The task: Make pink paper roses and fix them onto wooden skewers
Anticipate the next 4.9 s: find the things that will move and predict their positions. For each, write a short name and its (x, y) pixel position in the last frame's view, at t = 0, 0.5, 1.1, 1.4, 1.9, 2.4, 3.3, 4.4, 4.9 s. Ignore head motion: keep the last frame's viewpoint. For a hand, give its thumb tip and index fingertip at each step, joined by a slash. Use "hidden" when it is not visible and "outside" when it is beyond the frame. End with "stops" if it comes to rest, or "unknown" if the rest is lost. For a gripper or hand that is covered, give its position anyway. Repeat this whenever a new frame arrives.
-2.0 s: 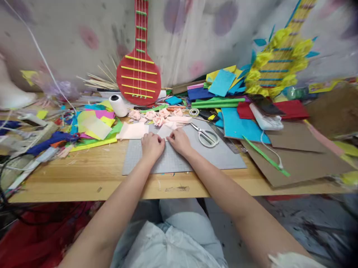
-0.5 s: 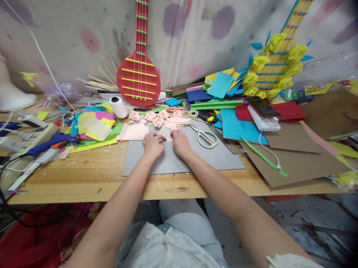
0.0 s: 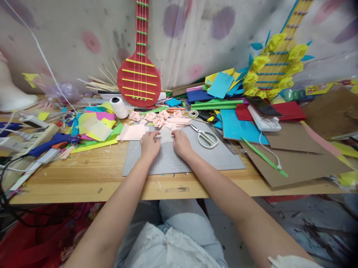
left hand: (155, 140)/(160, 134) (156, 144)/(164, 134) (160, 140)/(165, 133) (159, 140)/(165, 131) (159, 142)/(169, 135) (164, 140)/(171, 133) (165, 140)/(168, 130) (166, 140)/(163, 135) (165, 140)/(160, 135)
right hand: (176, 138)/(171, 135) (174, 140)/(172, 135) (173, 141)/(170, 138) (170, 143)/(167, 139) (171, 143)/(168, 136) (169, 144)/(170, 129) (170, 145)/(171, 129) (169, 142)/(171, 129) (168, 143)/(171, 129)

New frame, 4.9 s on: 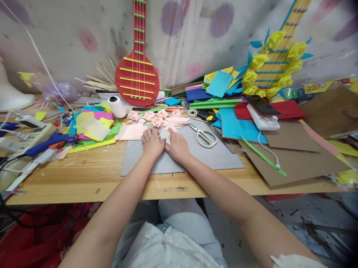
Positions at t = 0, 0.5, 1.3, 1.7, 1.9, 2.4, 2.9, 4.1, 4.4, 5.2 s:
pale pink paper sheet: (165, 136) (165, 137) (166, 137) (167, 137) (167, 138) (173, 136) (170, 142) (163, 134) (164, 136) (166, 135)
left hand: (164, 140)/(159, 134) (160, 136)/(156, 133) (165, 143)/(161, 140) (165, 145)/(161, 139) (159, 138)/(157, 133) (166, 139)/(166, 131) (162, 135)/(163, 131) (153, 130)/(152, 126) (153, 143)/(160, 132) (160, 139)/(159, 134)
right hand: (167, 142)/(169, 129) (167, 144)/(169, 129) (172, 141)/(170, 129) (175, 141)/(171, 128) (180, 137)/(178, 125) (182, 133)/(183, 126) (178, 138)/(175, 134) (174, 141)/(170, 123) (173, 140)/(170, 126) (173, 138)/(173, 131)

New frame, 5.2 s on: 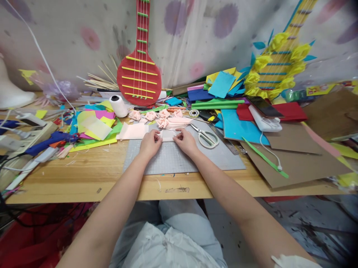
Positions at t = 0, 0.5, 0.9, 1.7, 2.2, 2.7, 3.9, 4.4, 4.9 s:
pale pink paper sheet: (168, 136) (168, 135) (168, 136) (168, 135) (168, 135) (167, 136) (160, 138) (164, 134) (160, 134)
left hand: (161, 139)/(160, 134) (161, 138)/(158, 129) (161, 138)/(161, 134) (168, 140)/(165, 139) (157, 141)/(163, 139) (158, 132)/(156, 125) (155, 137)/(156, 137) (164, 141)/(162, 134) (168, 145)/(168, 135)
right hand: (174, 138)/(174, 131) (176, 139)/(175, 132) (176, 139)/(175, 134) (171, 140)/(174, 137) (179, 140)/(175, 136) (179, 138)/(177, 133) (182, 136)/(181, 129) (176, 140)/(175, 128) (171, 137)/(166, 127)

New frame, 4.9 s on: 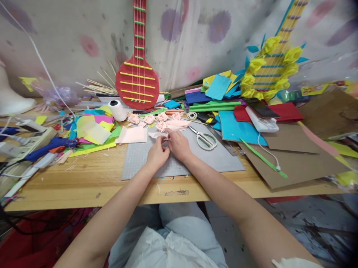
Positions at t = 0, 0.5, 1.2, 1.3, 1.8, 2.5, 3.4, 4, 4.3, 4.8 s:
left hand: (167, 148)/(167, 138) (153, 145)/(157, 137) (158, 143)/(156, 144) (157, 142)/(157, 143) (157, 141)/(154, 144) (156, 142)/(154, 145) (156, 143)/(153, 144) (156, 142)/(158, 140) (161, 143)/(161, 142) (157, 144)/(160, 143)
right hand: (170, 140)/(165, 130) (175, 142)/(168, 137) (169, 142)/(169, 139) stops

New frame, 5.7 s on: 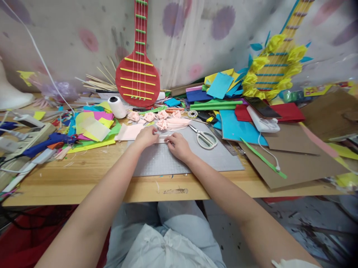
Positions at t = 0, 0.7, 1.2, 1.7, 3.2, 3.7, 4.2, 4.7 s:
left hand: (158, 135)/(157, 133) (160, 140)/(159, 136) (158, 139)/(162, 137) (162, 144)/(163, 142) (167, 132)/(165, 134) (165, 134)/(164, 133) (167, 135)/(165, 132) (163, 134)/(162, 133)
right hand: (169, 142)/(165, 141) (169, 143)/(164, 142) (169, 139)/(166, 136) (168, 141)/(166, 140) (168, 138)/(170, 138) (167, 139)/(170, 138) (164, 139)/(165, 142) (165, 136)/(164, 142)

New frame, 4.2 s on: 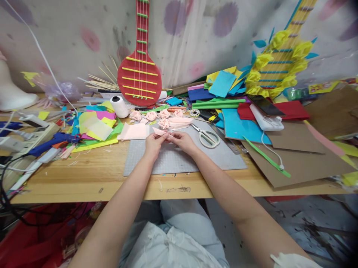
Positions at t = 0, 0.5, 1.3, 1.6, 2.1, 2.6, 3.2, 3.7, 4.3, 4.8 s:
pale pink paper sheet: (163, 133) (160, 134) (162, 134) (161, 135) (169, 136) (173, 136) (172, 135) (175, 134) (189, 117) (188, 116)
left hand: (169, 134)/(167, 131) (165, 133)/(165, 131) (152, 128)/(153, 129) (146, 128)/(146, 127) (166, 137)/(166, 138) (163, 136)/(162, 137) (170, 140)/(169, 142) (168, 142)/(165, 143) (165, 127)/(158, 119) (164, 126)/(164, 117)
right hand: (166, 138)/(167, 140) (168, 134)/(167, 141) (171, 134)/(171, 140) (172, 135)/(172, 140) (173, 137)/(170, 138) (183, 133)/(181, 136) (174, 141)/(171, 133) (180, 138)/(180, 139) (196, 121)/(195, 126) (196, 123)/(194, 128)

